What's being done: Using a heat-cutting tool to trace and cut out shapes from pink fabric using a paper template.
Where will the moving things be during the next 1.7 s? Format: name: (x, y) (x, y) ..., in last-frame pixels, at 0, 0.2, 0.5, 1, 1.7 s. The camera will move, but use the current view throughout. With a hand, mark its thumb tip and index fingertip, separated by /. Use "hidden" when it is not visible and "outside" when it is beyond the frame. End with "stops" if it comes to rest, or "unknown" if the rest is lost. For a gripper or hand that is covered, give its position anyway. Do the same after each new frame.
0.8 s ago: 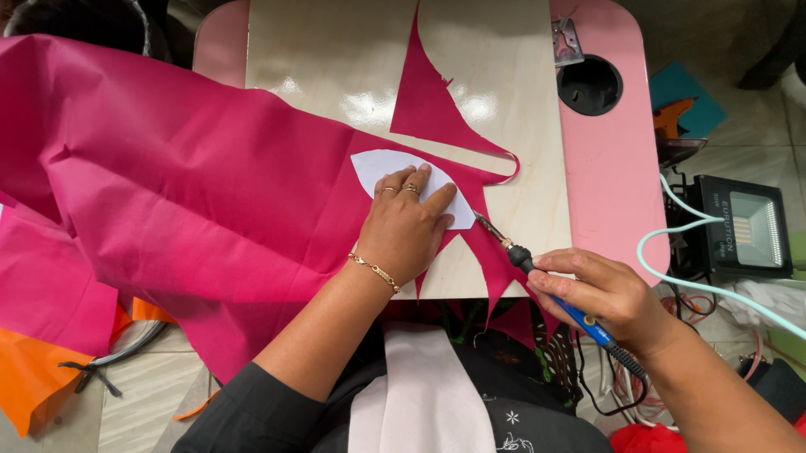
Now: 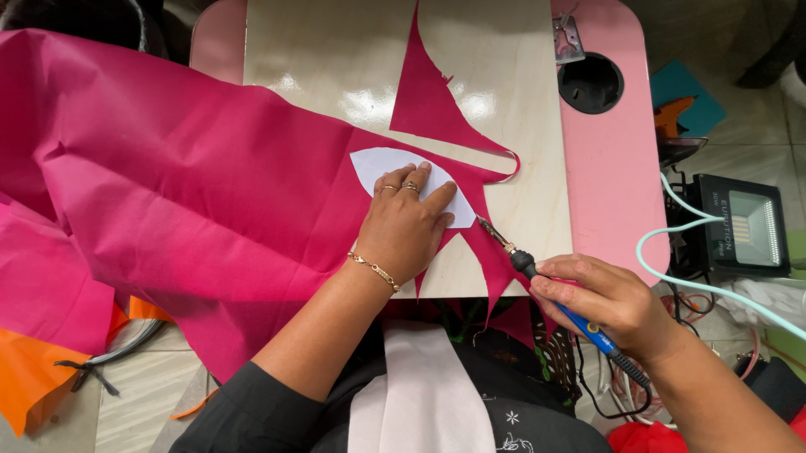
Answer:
blue and black soldering iron: (558, 298) (559, 300) (560, 302) (561, 308) (563, 314)
right hand: (536, 292)/(541, 283) (536, 295)/(539, 283) (537, 298)/(540, 285) (541, 303)/(543, 291) (545, 314)/(546, 298)

